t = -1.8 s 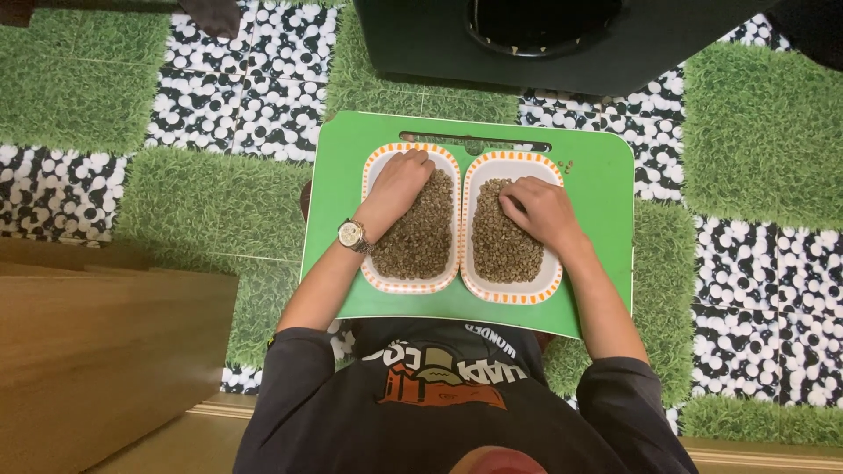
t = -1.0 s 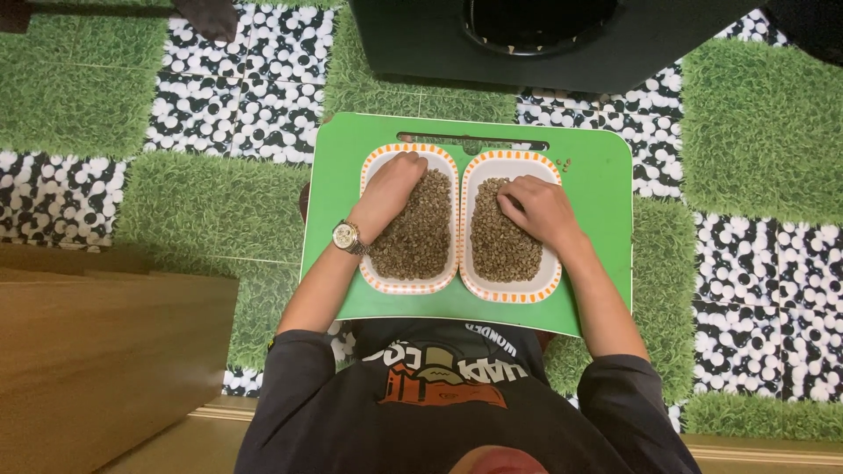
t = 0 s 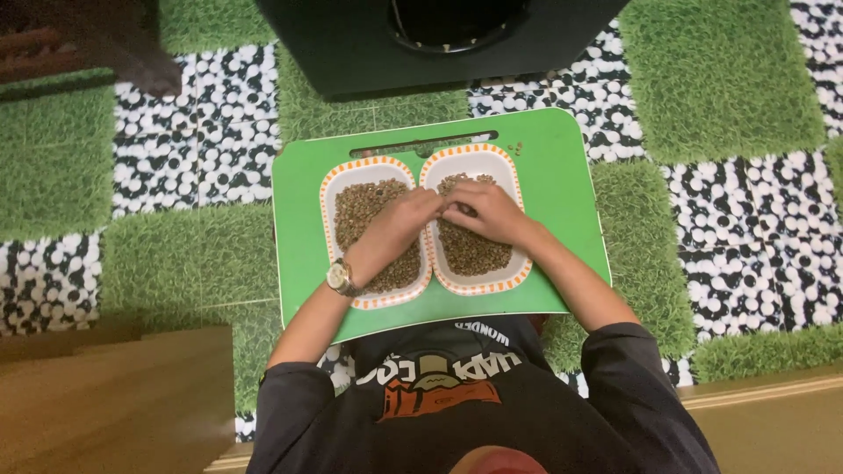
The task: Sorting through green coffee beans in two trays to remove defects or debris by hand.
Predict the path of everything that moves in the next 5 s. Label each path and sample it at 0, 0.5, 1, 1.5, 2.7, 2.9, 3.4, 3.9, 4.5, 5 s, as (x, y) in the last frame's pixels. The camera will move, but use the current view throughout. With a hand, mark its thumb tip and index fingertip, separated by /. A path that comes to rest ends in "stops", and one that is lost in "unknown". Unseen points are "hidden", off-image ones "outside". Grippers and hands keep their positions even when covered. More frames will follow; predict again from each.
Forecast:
pinch of green coffee beans: (441, 204) (455, 208) (460, 208) (463, 201) hidden hidden hidden hidden hidden hidden
pinch of green coffee beans: hidden hidden hidden hidden hidden hidden hidden hidden (395, 207) (451, 208)
left hand: (439, 216)/(446, 205) (443, 211)/(457, 210) (449, 215)/(458, 211) (441, 211)/(463, 199) (333, 209)/(340, 202) (337, 210)/(344, 204) (338, 205)/(345, 204) (336, 210)/(344, 210) (384, 215)/(392, 212) (446, 214)/(451, 212)
right hand: (445, 209)/(444, 206) (450, 216)/(447, 207) (455, 215)/(451, 207) (456, 213)/(454, 199) (450, 210)/(450, 190) (450, 214)/(447, 192) (454, 214)/(450, 199) (451, 215)/(449, 204) (450, 222)/(448, 207) (452, 219)/(458, 199)

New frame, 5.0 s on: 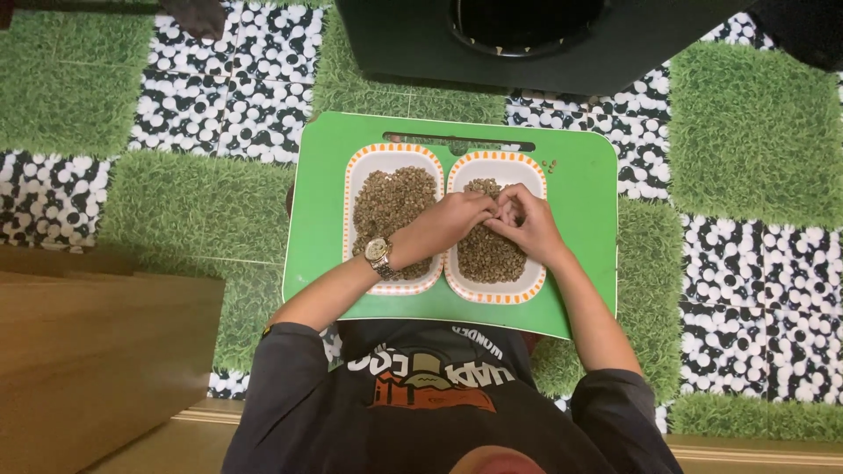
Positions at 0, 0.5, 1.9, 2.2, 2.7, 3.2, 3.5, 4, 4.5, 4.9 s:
left hand: (489, 216)/(494, 215) (482, 214)/(500, 212) (481, 215)/(507, 198) (482, 212)/(510, 199) (486, 220)/(514, 198) (412, 168)/(407, 159) (390, 193)/(389, 177) (393, 184)/(395, 180) (401, 184)/(398, 185) (405, 185)/(400, 186)
right hand: (489, 222)/(500, 203) (496, 219)/(496, 205) (496, 217)/(494, 209) (492, 223)/(494, 225) (499, 220)/(499, 212) (494, 213)/(497, 210) (496, 211)/(499, 208) (491, 219)/(494, 208) (435, 199)/(437, 187) (421, 188)/(425, 182)

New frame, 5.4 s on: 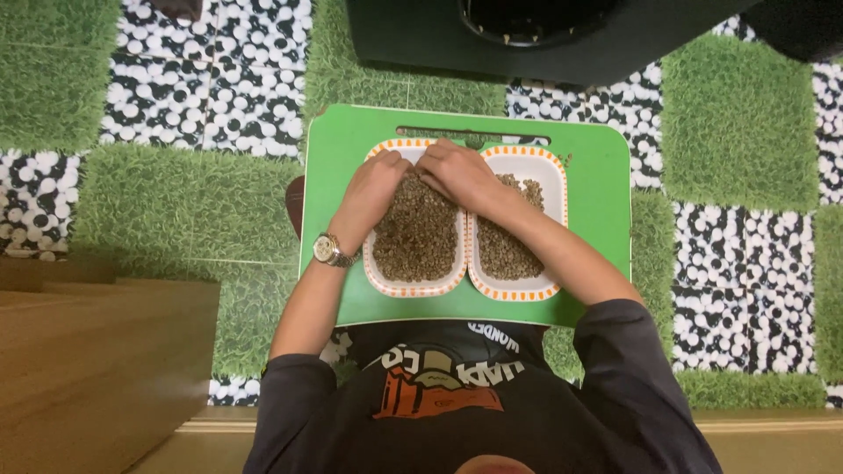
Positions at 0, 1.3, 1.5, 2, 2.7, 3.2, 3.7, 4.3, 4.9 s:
left hand: (407, 173)/(403, 176) (407, 177)/(399, 179) (402, 175)/(399, 176) (403, 172)/(398, 170) (407, 160)/(407, 155) (469, 189)/(470, 189) (485, 206)/(506, 196) (478, 212)/(484, 204) (378, 183)/(377, 163)
right hand: (425, 175)/(428, 172) (424, 185)/(418, 171) (421, 181)/(419, 173) (416, 169)/(419, 164) (472, 185)/(477, 184) (519, 211)/(516, 205) (527, 217)/(521, 205) unknown

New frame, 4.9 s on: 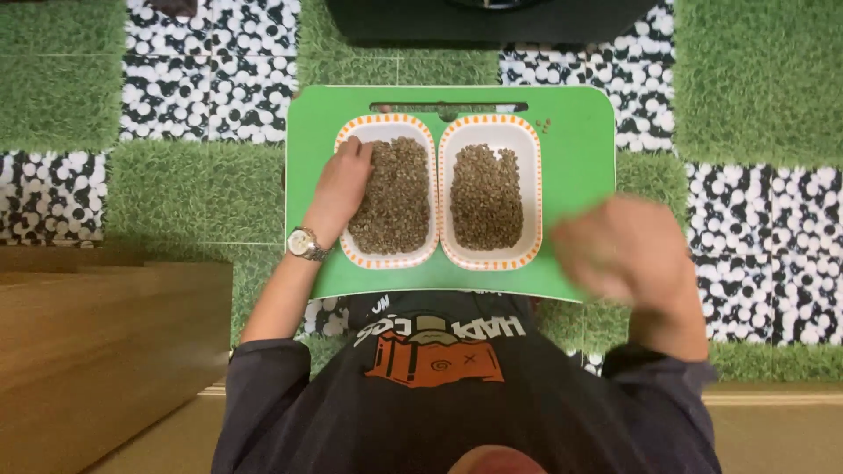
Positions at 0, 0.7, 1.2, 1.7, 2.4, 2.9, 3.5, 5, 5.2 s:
green coffee bean: hidden hidden hidden hidden (435, 211) (436, 216) (472, 192) hidden hidden
left hand: (370, 171)/(366, 151) (368, 156)/(371, 150) (374, 154)/(374, 151) (377, 155)/(375, 156) (429, 216)/(433, 213) (432, 219)/(439, 216) (426, 220)/(433, 221) (439, 226)/(442, 215) (444, 228)/(451, 218)
right hand: (557, 256)/(559, 230) (515, 146)/(510, 129) (510, 168)/(506, 156) (500, 183)/(497, 167) (441, 214)/(440, 207) (441, 220)/(439, 211) (474, 194)/(477, 187) (463, 212)/(466, 209) (447, 223)/(449, 222)

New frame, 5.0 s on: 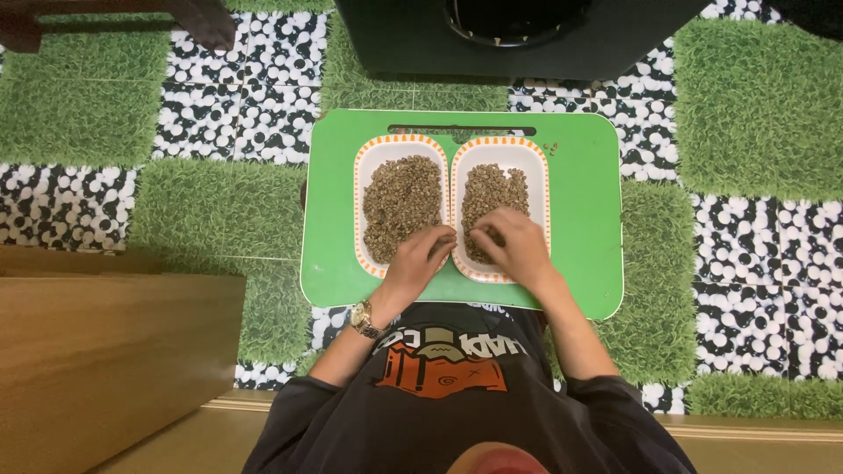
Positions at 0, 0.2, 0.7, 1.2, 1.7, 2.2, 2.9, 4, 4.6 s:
left hand: (452, 241)/(455, 230) (457, 243)/(464, 233) (458, 231)/(486, 216) (477, 239)/(489, 226) (470, 235)/(474, 207) (390, 189)/(396, 177) (376, 180)/(389, 169) (382, 178)/(394, 170) (391, 177)/(396, 177)
right hand: (475, 230)/(478, 227) (459, 239)/(461, 238) (470, 240)/(471, 239) (480, 249)/(488, 249) (475, 239)/(481, 232) (499, 222)/(501, 216) stops

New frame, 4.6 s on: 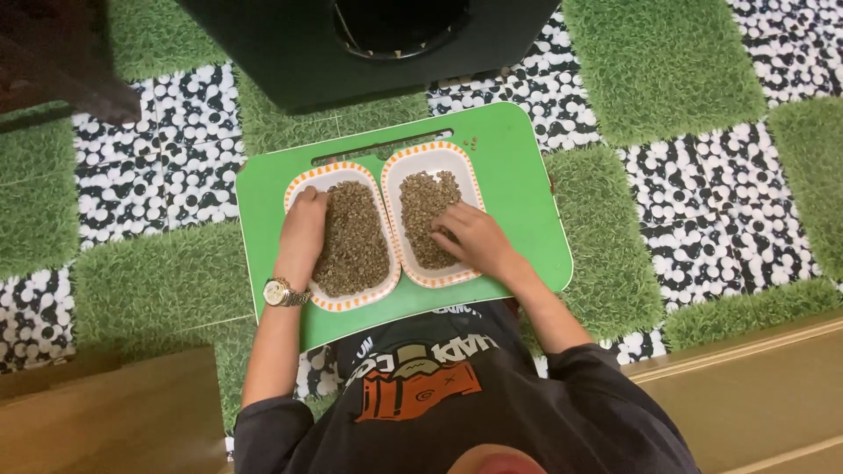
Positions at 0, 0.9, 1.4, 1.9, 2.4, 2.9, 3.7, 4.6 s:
pinch of green coffee beans: hidden (414, 242) (423, 242) (425, 238) (421, 241) (424, 234) (427, 239) (431, 239)
left hand: (321, 210)/(326, 209) (417, 247)/(418, 238) (420, 244)/(424, 234) (417, 242)/(423, 235) (418, 243)/(421, 241) (420, 239)/(424, 240) (424, 236)/(427, 235) (428, 246)/(424, 245)
right hand: (434, 234)/(435, 228) (411, 252)/(415, 238) (418, 251)/(426, 241) (430, 242)/(428, 234) (425, 247)/(426, 239) (428, 244)/(429, 238) stops

